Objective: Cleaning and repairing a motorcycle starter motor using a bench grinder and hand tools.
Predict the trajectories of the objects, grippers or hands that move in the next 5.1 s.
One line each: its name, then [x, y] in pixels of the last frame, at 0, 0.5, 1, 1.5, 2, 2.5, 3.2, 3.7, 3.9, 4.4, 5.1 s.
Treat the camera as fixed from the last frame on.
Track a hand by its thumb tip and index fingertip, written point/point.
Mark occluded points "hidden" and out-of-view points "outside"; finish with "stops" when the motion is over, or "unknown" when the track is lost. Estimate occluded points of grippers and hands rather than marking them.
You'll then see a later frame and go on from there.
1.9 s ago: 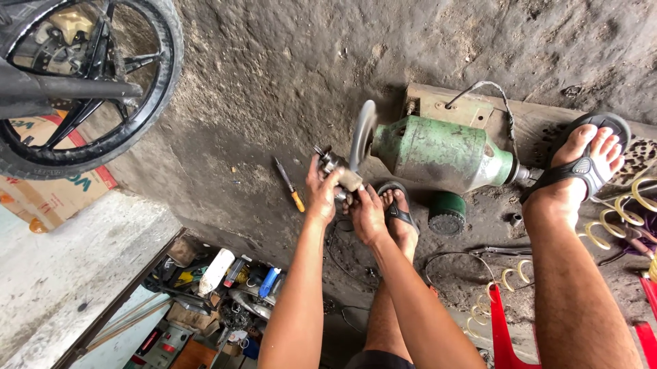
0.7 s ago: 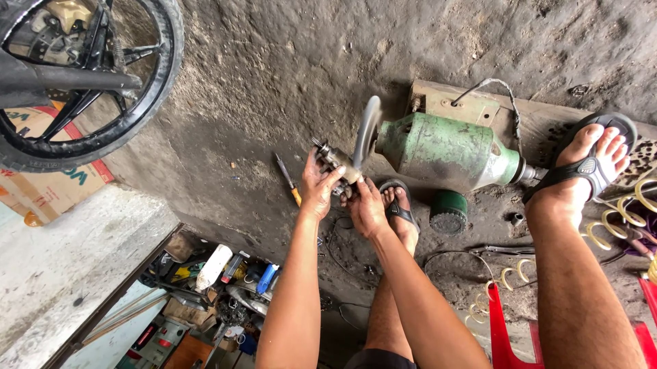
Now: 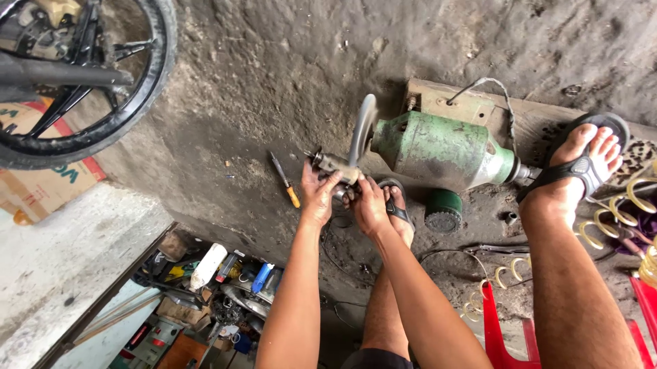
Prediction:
metal starter motor: [338, 170] [339, 171] [348, 173] [344, 171] [340, 170] [339, 169] [359, 174] [361, 176] [362, 177] [356, 176] [348, 177]
left hand: [345, 169]/[322, 153] [341, 171]/[325, 156] [349, 174]/[332, 159] [344, 165]/[330, 152] [336, 164]/[316, 156] [332, 161]/[312, 155] [349, 174]/[328, 176] [354, 177]/[342, 176] [353, 176]/[342, 176] [346, 177]/[336, 175] [330, 178]/[332, 181]
right hand: [363, 171]/[367, 172] [365, 175]/[369, 175] [369, 180]/[376, 178] [369, 174]/[372, 173] [365, 169]/[365, 170] [360, 170]/[360, 173] [381, 173]/[388, 169] [384, 172]/[388, 169] [385, 173]/[396, 175] [369, 176]/[378, 171] [343, 181]/[359, 170]

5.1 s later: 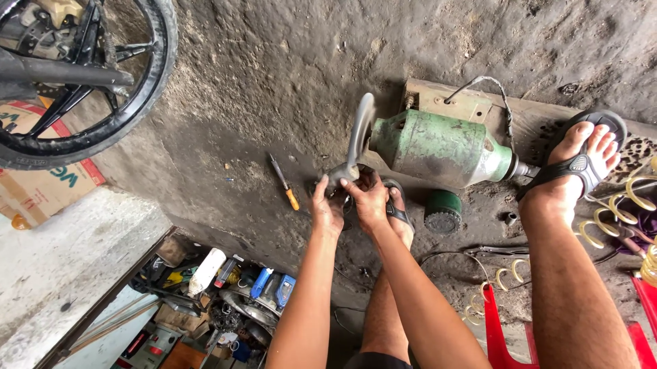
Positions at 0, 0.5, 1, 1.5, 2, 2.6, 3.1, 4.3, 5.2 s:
left hand: [327, 178]/[330, 181] [328, 172]/[337, 178] [332, 186]/[331, 184] [333, 197]/[329, 188] [354, 193]/[346, 173] [353, 195]/[344, 174] [352, 192]/[334, 177] [348, 201]/[341, 175] [346, 196]/[336, 174]
right hand: [340, 181]/[356, 169] [342, 175]/[359, 175] [343, 181]/[354, 172] [348, 191]/[360, 173] [351, 183]/[367, 174] [346, 185]/[360, 172] [340, 193]/[354, 179] [344, 195]/[354, 175] [337, 192]/[349, 180]

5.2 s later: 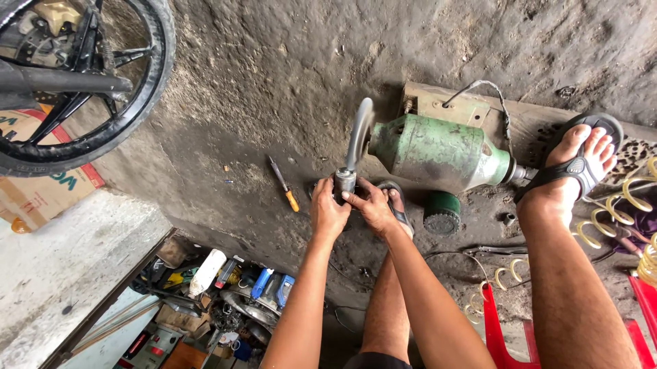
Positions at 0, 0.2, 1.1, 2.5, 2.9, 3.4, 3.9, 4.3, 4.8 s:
metal starter motor: [345, 182] [350, 181] [349, 180] [348, 181] [352, 176] [354, 173] [351, 174] [357, 175] [359, 173]
left hand: [348, 199]/[338, 177] [344, 195]/[339, 176] [347, 195]/[340, 177] [359, 192]/[347, 187] [358, 185]/[350, 173] [346, 172]/[337, 164] [332, 160]/[330, 161] [336, 160]/[338, 166] [338, 158]/[341, 167]
right hand: [339, 195]/[350, 182] [341, 193]/[349, 183] [338, 193]/[347, 187] [359, 180]/[356, 188] [362, 174]/[367, 167] [361, 172]/[371, 169] [355, 171]/[368, 169] [366, 166]/[377, 170] [373, 168]/[383, 175]

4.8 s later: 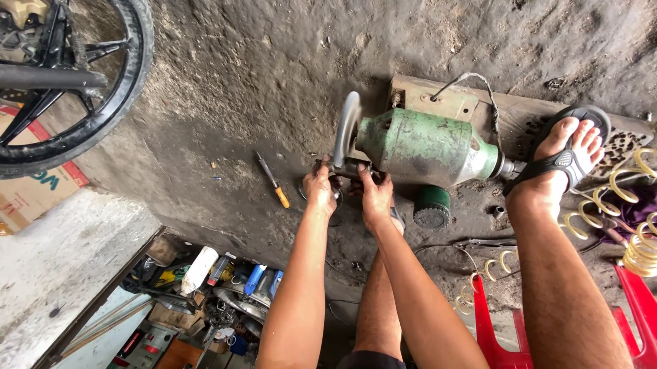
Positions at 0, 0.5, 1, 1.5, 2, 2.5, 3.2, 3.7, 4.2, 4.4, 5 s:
metal starter motor: [348, 169] [349, 170] [337, 173] [347, 170] [347, 173] [350, 169] [345, 173] [348, 174] [334, 170] [341, 168] [335, 172]
left hand: [326, 155]/[329, 164] [330, 155]/[332, 165] [316, 152]/[318, 163] [323, 159]/[324, 162] [329, 164]/[327, 163] [333, 155]/[332, 156] [328, 165]/[326, 163] [330, 175]/[326, 166] [317, 163]/[311, 159] [324, 166]/[318, 164] [314, 170]/[309, 162]
right hand: [361, 164]/[372, 170] [367, 168]/[375, 171] [351, 170]/[355, 172] [358, 173]/[369, 169] [360, 170]/[368, 165] [369, 164]/[373, 173] [358, 174]/[368, 168] [356, 182]/[367, 167] [341, 174]/[353, 166] [352, 175]/[361, 169] [345, 182]/[355, 172]

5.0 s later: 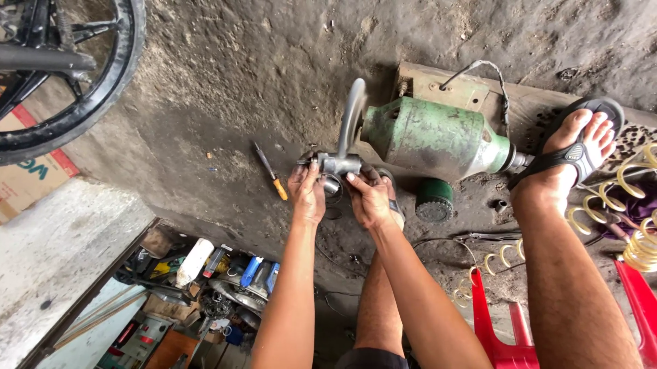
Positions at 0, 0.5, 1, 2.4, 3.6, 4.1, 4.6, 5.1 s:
metal starter motor: [338, 165] [326, 165] [331, 170] [349, 169] [352, 170] stops
left hand: [317, 163]/[311, 154] [302, 157]/[298, 146] [311, 174]/[317, 172] [350, 180]/[332, 154] [342, 161]/[335, 152] [337, 168]/[331, 156] [334, 169]/[331, 164] [337, 172]/[331, 161]
right hand: [348, 176]/[358, 165] [333, 176]/[349, 158] [335, 177]/[353, 163] [357, 173]/[365, 161] [348, 188]/[363, 169] [346, 196]/[360, 176] [348, 182]/[365, 167] [346, 191]/[359, 167]

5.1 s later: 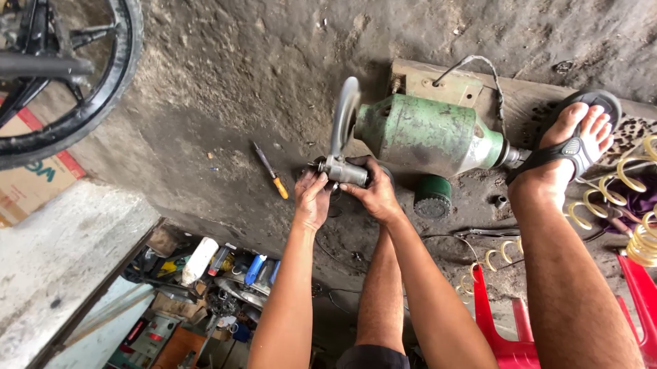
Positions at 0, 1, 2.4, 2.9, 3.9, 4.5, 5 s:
metal starter motor: [344, 172] [349, 161] [343, 165] [323, 168] [317, 174] [333, 239] [349, 342]
left hand: [329, 171]/[323, 160] [329, 155]/[327, 157] [327, 155]/[324, 153] [303, 166]/[299, 164] [308, 185]/[295, 184] [353, 260]/[315, 230] [365, 352]/[358, 324]
right hand: [338, 189]/[351, 165] [353, 164]/[364, 175] [336, 180]/[356, 160] [326, 180]/[341, 161] [326, 172]/[334, 162] [332, 258]/[335, 223] [447, 272]/[451, 258]

